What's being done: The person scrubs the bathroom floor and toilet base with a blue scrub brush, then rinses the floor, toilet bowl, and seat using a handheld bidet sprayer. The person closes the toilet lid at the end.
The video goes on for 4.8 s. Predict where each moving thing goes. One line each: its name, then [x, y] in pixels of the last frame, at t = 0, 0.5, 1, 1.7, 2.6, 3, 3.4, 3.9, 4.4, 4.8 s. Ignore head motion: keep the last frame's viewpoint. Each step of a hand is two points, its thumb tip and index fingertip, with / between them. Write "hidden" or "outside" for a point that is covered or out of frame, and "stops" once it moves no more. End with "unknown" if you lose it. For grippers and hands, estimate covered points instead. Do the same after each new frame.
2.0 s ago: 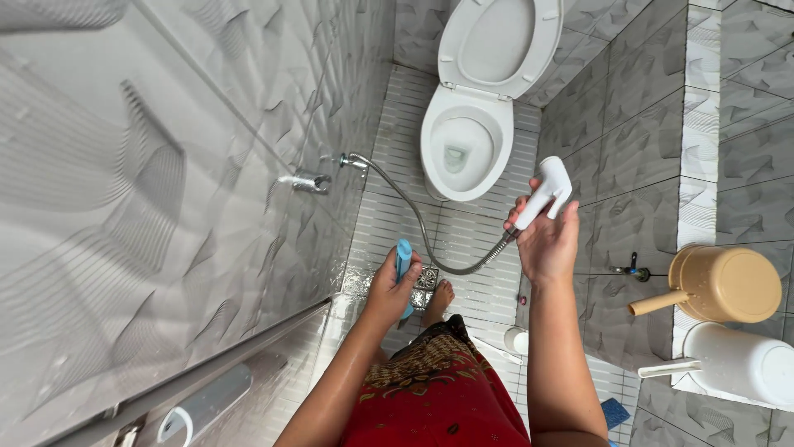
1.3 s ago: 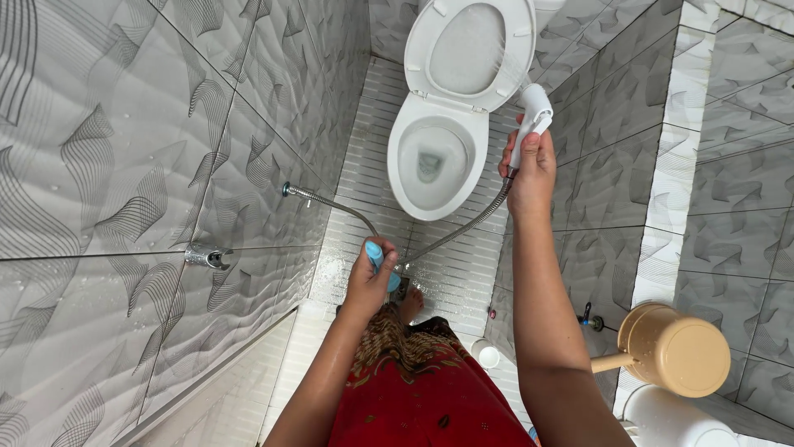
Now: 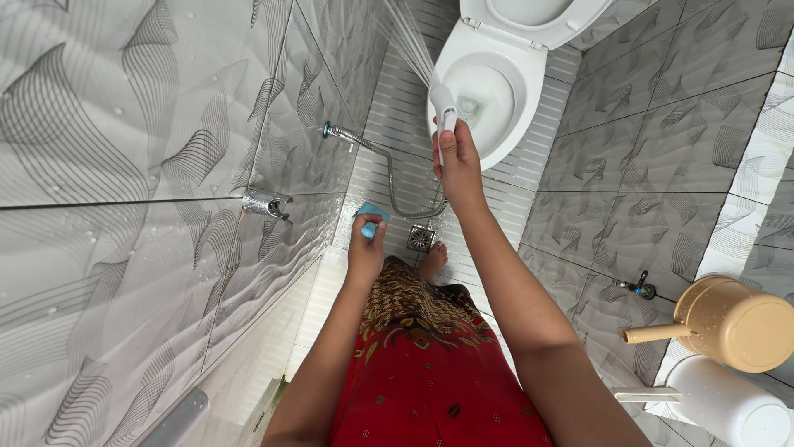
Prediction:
white handheld bidet sprayer: [443, 112] [413, 91] [401, 79] [393, 78] [363, 131] [367, 115] [381, 56] [396, 35] [394, 34] [391, 28]
blue long-handled scrub brush: [371, 222] [370, 226] [363, 223] [358, 224] [348, 226] [360, 208] [377, 173] [395, 145] [390, 151] [390, 142]
left hand: [384, 223]/[380, 221] [378, 226]/[376, 225] [372, 222]/[370, 222] [366, 224]/[365, 224] [356, 227]/[356, 228] [369, 208]/[368, 208] [385, 178]/[383, 176] [400, 153]/[398, 153] [393, 160]/[392, 160] [391, 153]/[389, 152]
right hand: [446, 131]/[433, 123] [411, 109]/[410, 102] [397, 95]/[401, 88] [389, 94]/[393, 90] [361, 140]/[369, 136] [365, 122]/[372, 122] [382, 69]/[389, 65] [396, 47]/[401, 44] [393, 44]/[401, 46] [388, 37]/[396, 37]

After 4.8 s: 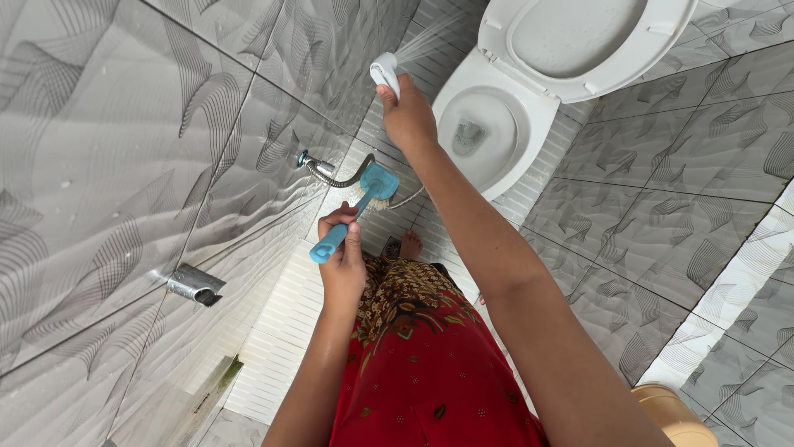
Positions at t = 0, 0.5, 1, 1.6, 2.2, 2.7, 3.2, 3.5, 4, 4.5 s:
white handheld bidet sprayer: [386, 73] [390, 29] outside outside outside outside outside outside outside outside
blue long-handled scrub brush: [356, 211] [358, 165] [370, 122] [385, 74] [397, 56] [394, 54] [388, 40] [389, 40] [387, 42] [380, 60]
left hand: [354, 225]/[354, 220] [356, 172]/[356, 169] [361, 126]/[362, 125] [378, 89]/[379, 85] [389, 73]/[390, 70] [387, 69]/[387, 66] [382, 53]/[382, 53] [382, 56]/[382, 54] [384, 56]/[384, 55] [378, 74]/[378, 71]
right hand: [380, 85]/[392, 80] [384, 37]/[397, 43] [406, 3]/[419, 15] outside outside outside outside outside outside [446, 1]/[449, 16]

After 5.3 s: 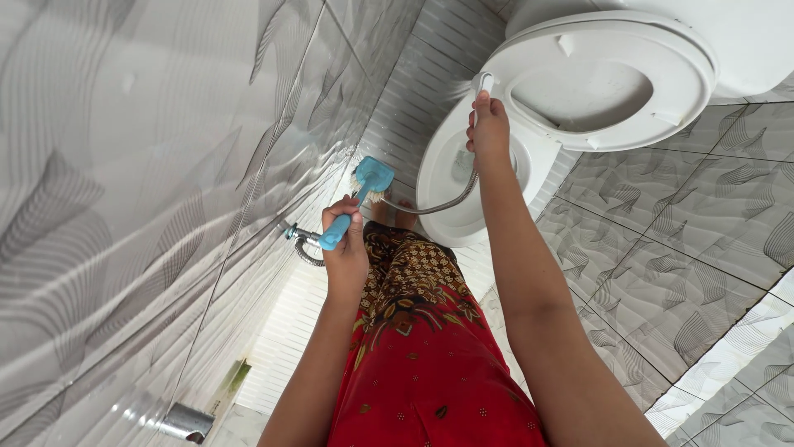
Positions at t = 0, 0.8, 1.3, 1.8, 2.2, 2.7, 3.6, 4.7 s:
white handheld bidet sprayer: [483, 89] [486, 92] [478, 96] [454, 84] [447, 144] [442, 248] [464, 372] [476, 396]
blue long-handled scrub brush: [357, 201] [349, 216] [350, 215] [343, 213] [359, 192] [386, 207] [408, 316] [502, 351]
left hand: [358, 215]/[357, 210] [350, 226]/[351, 223] [350, 224]/[351, 221] [343, 223]/[343, 220] [370, 194]/[363, 185] [395, 208]/[391, 207] [409, 332]/[405, 324] [495, 362]/[500, 358]
right hand: [485, 91]/[474, 108] [491, 92]/[475, 106] [484, 92]/[470, 111] [462, 79]/[446, 95] [451, 147]/[445, 147] [444, 251]/[433, 253] [471, 384]/[455, 364] [476, 407]/[469, 389]

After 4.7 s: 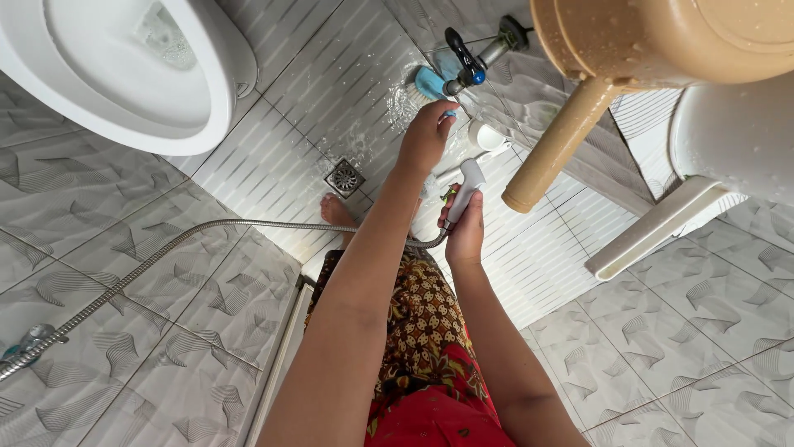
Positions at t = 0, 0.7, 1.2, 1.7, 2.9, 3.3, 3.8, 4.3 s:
white handheld bidet sprayer: [469, 185] [475, 189] [472, 190] [466, 195] [350, 226] [247, 219] [9, 135] outside
blue long-handled scrub brush: [439, 99] [448, 89] [442, 92] [412, 104] [439, 89] stops
left hand: [452, 120]/[451, 108] [473, 100]/[456, 68] [457, 108]/[452, 96] [447, 102]/[441, 104] [303, 203]/[304, 186] [184, 227]/[193, 206] [121, 253]/[134, 232] [46, 251]/[62, 224]
right hand: [482, 193]/[454, 189] [488, 197]/[460, 192] [487, 200]/[459, 196] [482, 203]/[453, 200] [363, 243]/[352, 229] [240, 229]/[250, 225] [24, 171]/[59, 163] outside

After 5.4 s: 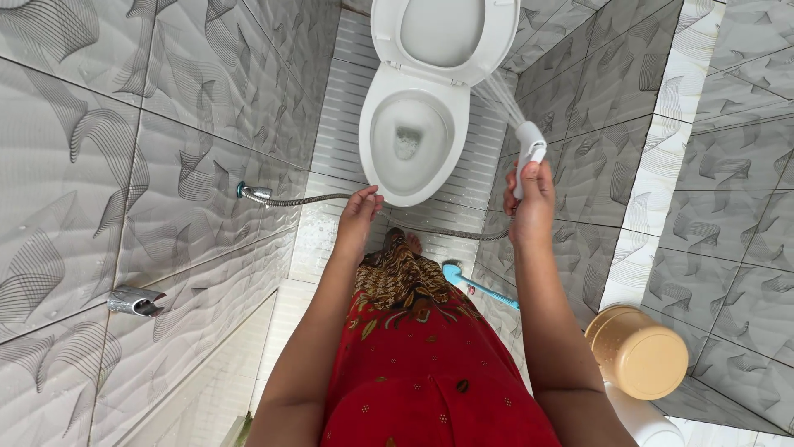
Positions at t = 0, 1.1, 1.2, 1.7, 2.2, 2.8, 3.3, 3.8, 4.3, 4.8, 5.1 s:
white handheld bidet sprayer: [530, 148] [486, 70] [472, 75] [507, 90] [479, 100] [445, 130] [422, 144] [401, 206] [351, 261] [315, 242] [301, 224]
left hand: [372, 197]/[378, 188] [337, 158]/[345, 151] [336, 159]/[344, 152] [343, 165]/[351, 160] [348, 176]/[355, 169] [345, 184]/[352, 177] [343, 199]/[349, 190] [347, 219]/[352, 210] [319, 252]/[326, 242] [289, 279]/[296, 269] [285, 281]/[294, 272]
right hand: [536, 159]/[517, 164] [491, 84]/[472, 89] [479, 83]/[462, 91] [513, 103]/[493, 110] [486, 105]/[470, 118] [452, 129]/[442, 146] [423, 140]/[421, 161] [400, 206]/[408, 209] [349, 270]/[362, 258] [314, 251]/[329, 244] [300, 232]/[315, 223]

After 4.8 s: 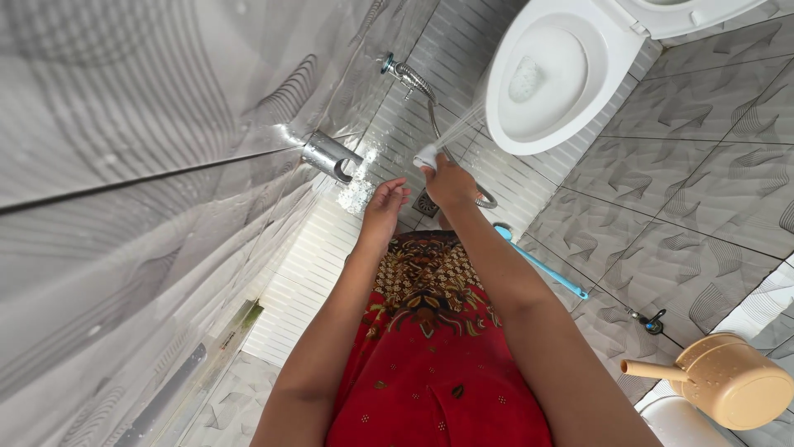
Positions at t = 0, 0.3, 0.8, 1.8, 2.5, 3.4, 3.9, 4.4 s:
white handheld bidet sprayer: [427, 158] [422, 131] [422, 103] [453, 84] outside [447, 138] [489, 173] [564, 215]
left hand: [399, 189]/[406, 180] [394, 190]/[401, 183] [390, 190]/[398, 181] [405, 189]/[411, 183] [414, 187]/[419, 181] [392, 207]/[399, 200] [408, 205]/[414, 199] [452, 200]/[457, 196]
right hand: [425, 167]/[439, 164] [420, 140]/[436, 135] [421, 113]/[439, 103] [453, 91]/[465, 87] outside [446, 142]/[457, 145] [483, 178]/[482, 183] [573, 221]/[553, 217]

